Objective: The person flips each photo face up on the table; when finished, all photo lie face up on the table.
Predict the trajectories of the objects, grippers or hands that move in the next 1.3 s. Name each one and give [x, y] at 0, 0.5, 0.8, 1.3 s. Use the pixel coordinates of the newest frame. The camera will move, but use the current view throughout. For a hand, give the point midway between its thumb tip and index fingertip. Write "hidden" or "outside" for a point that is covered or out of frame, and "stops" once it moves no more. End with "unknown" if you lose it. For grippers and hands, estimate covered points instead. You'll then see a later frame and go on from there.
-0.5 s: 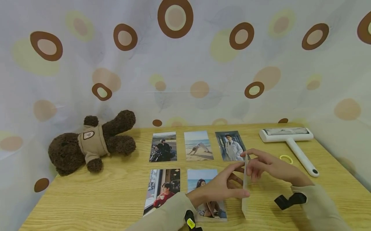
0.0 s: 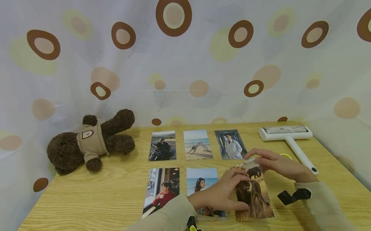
lion photo: [252, 191] [253, 191] [246, 192] [244, 191]
left hand: [251, 188] [248, 190] [243, 192] [244, 192]
right hand: [252, 156] [250, 168] [250, 175] [250, 176]

